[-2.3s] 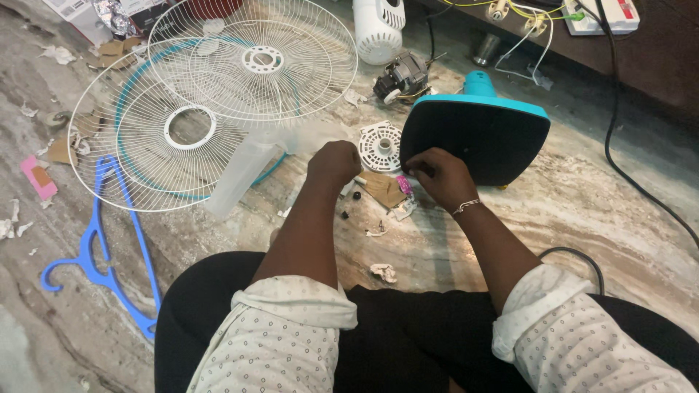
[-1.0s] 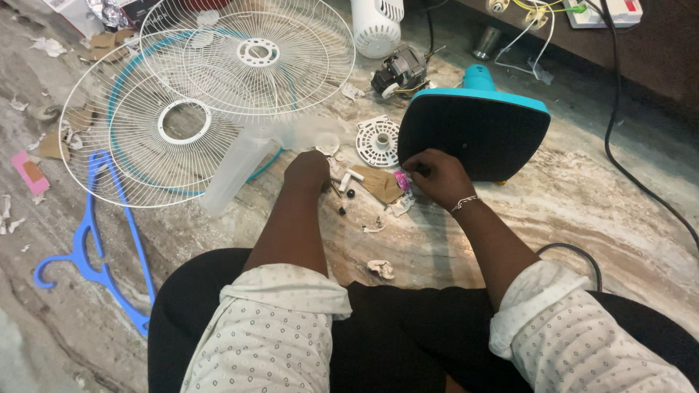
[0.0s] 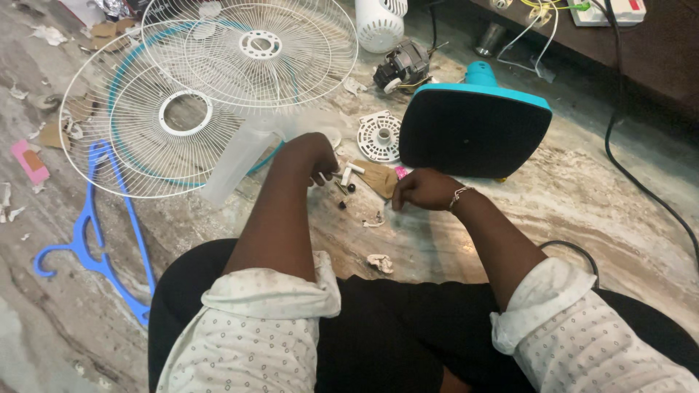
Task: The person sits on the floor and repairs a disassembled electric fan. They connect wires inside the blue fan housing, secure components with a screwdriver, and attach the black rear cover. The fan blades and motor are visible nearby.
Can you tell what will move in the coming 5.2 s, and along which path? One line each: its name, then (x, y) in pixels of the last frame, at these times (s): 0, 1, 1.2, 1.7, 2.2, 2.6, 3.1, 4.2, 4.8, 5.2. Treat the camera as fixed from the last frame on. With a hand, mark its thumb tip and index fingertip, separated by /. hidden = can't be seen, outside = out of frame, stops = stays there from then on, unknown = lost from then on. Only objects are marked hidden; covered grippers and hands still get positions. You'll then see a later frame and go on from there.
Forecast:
blue fan base with black cover: (475, 129) (475, 129) (485, 124) (486, 124) (485, 124) (485, 124) (489, 124) (522, 133) stops
brown cardboard scrap: (376, 178) (376, 178) (376, 178) (394, 187) (371, 132) (370, 109) hidden (397, 151) (377, 91) (377, 91)
left hand: (332, 171)/(325, 178) (300, 160)/(295, 167) (322, 160)/(319, 159) (375, 194)/(387, 175) (365, 146)/(358, 133) (367, 123)/(361, 117) (412, 138)/(407, 114) (382, 148)/(385, 133) (331, 163)/(320, 160) (323, 178)/(316, 164)
right hand: (400, 197)/(395, 204) (404, 179)/(408, 167) (422, 165)/(422, 155) (418, 156)/(424, 137) (416, 175)/(417, 165) (413, 178)/(414, 169) (426, 144)/(435, 153) (418, 167)/(420, 175) (413, 169)/(414, 177) (413, 174)/(416, 182)

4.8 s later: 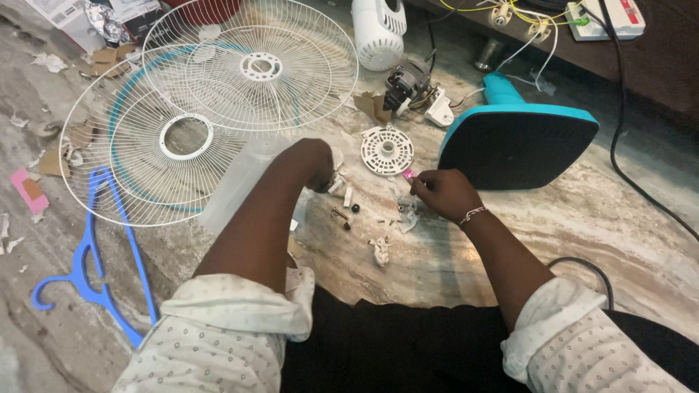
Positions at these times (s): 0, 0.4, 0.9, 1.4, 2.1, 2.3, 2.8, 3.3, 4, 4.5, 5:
round black cap: (324, 183) (328, 179) (350, 175) (356, 178) stops
crumpled white paper scrap: (380, 251) (380, 251) (380, 251) (380, 251) (382, 235) (404, 205) (420, 192) hidden hidden hidden hidden
small metal screw: hidden hidden hidden hidden hidden hidden hidden hidden (394, 195) (400, 171) (437, 150)
left hand: (330, 177)/(319, 174) (322, 192)/(316, 178) (351, 180)/(339, 168) (328, 195)/(318, 185) (341, 214)/(333, 216) (339, 215)/(332, 217) (349, 229)/(339, 233) (353, 214)/(342, 220) (390, 194)/(384, 198) (399, 169)/(397, 180) (402, 161)/(403, 165)
right hand: (413, 182)/(414, 189) (413, 187)/(417, 194) (410, 187)/(415, 192) (407, 194)/(410, 196) (383, 243)/(388, 226) (403, 213)/(409, 205) (423, 190)/(425, 191) (430, 202)/(426, 191) (406, 201)/(398, 186) (405, 181)/(405, 167) (437, 153)/(433, 156)

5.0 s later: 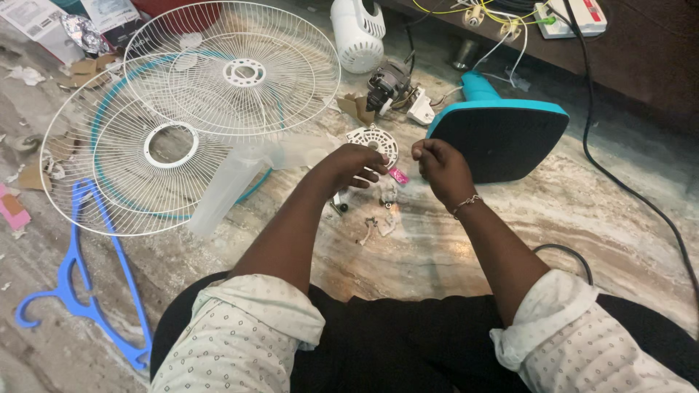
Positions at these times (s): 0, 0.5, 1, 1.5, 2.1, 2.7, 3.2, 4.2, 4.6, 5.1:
blue fan base with black cover: (497, 141) (503, 139) (495, 124) (465, 69) (440, 71) (443, 78) (447, 81) (460, 95) (469, 106) (474, 132)
crumpled white paper scrap: hidden (513, 256) (513, 256) (513, 256) (515, 254) (444, 217) (417, 212) stops
small metal screw: (416, 150) (463, 147) (526, 99) (570, 90) hidden hidden hidden hidden (448, 142) (453, 114)
left hand: (384, 161)/(385, 165) (452, 150)/(437, 119) (445, 105)/(435, 92) (388, 53)/(390, 54) (366, 64)/(375, 68) (372, 69)/(382, 73) (374, 71)/(381, 72) (393, 81)/(396, 80) (408, 88)/(408, 83) (434, 118)/(425, 100)
right hand: (416, 152)/(413, 155) (467, 136)/(461, 137) (537, 97)/(529, 102) (589, 83)/(575, 89) (494, 233)/(497, 239) (430, 188)/(427, 191) (413, 194)/(411, 199) (436, 174)/(424, 181) (455, 140)/(450, 136) (455, 124)/(456, 109)

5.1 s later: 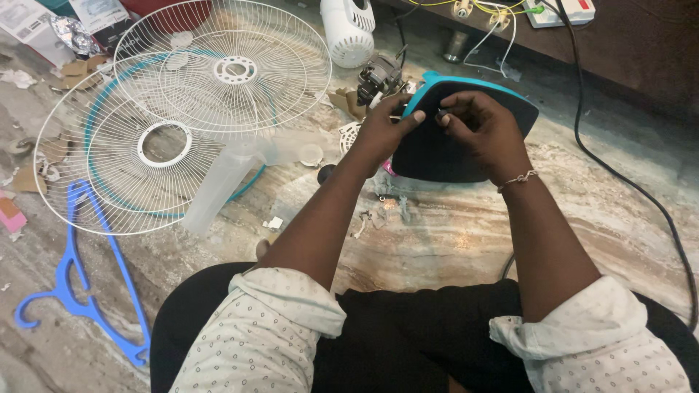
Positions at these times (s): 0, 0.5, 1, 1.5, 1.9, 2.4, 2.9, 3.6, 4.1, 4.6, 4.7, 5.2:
blue fan base with black cover: (463, 129) (461, 134) (461, 136) (460, 137) (455, 141) (434, 142) (437, 142) (445, 141) stops
yellow screwdriver: (474, 158) (474, 158) (474, 158) (474, 158) (474, 158) (474, 158) (472, 144) (469, 122) (433, 143) (434, 140) (433, 140) (428, 139)
small metal screw: (441, 111) (442, 113) (442, 111) (436, 111) (423, 117) hidden hidden hidden (410, 114) stops
left hand: (422, 116)/(414, 97) (424, 123)/(417, 103) (421, 127)/(412, 108) (432, 123)/(425, 96) (422, 126)/(412, 104) (398, 107)/(389, 91) (401, 112)/(394, 94) (409, 115)/(401, 99) (406, 117)/(401, 98) stops
right hand: (443, 121)/(444, 106) (445, 124)/(447, 110) (444, 117)/(450, 106) (441, 118)/(447, 109) (440, 123)/(442, 113) (508, 154)/(513, 140) (480, 170)/(486, 168) (470, 141)/(475, 132) (438, 154)/(439, 141) (437, 151)/(441, 135) (436, 151)/(439, 136) (439, 145)/(427, 150)

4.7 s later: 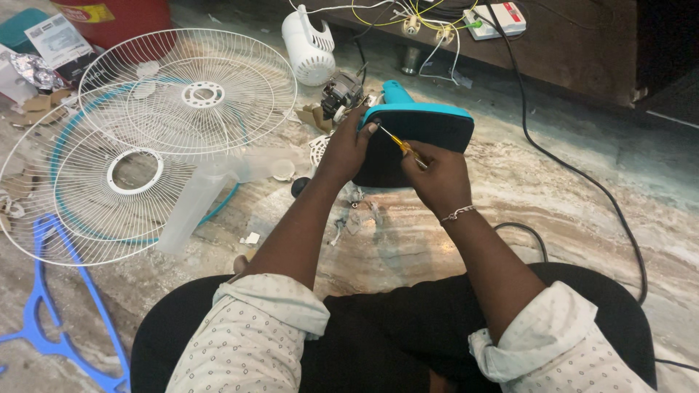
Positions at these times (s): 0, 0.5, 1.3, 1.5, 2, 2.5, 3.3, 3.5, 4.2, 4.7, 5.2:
right hand: (405, 154)/(407, 140) (408, 148)/(398, 154) (398, 142)/(393, 149) (393, 149)/(396, 148) (395, 140)/(386, 158) (392, 139)/(396, 139) (394, 138)/(395, 138) (390, 143)/(402, 137) (391, 145)/(404, 137) (398, 136)/(401, 135) (394, 142)/(400, 153)

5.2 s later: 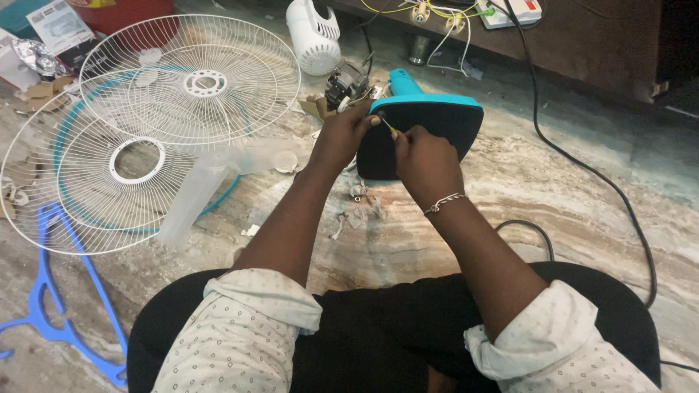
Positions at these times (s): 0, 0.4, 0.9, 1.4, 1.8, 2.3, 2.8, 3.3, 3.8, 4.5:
right hand: (398, 136)/(404, 148) (400, 137)/(407, 135) (401, 141)/(409, 134) (396, 138)/(405, 137) (395, 140)/(404, 141) (393, 139)/(402, 139) (400, 133)/(391, 144) (394, 136)/(397, 132) (385, 133)/(382, 140) (384, 136)/(388, 143)

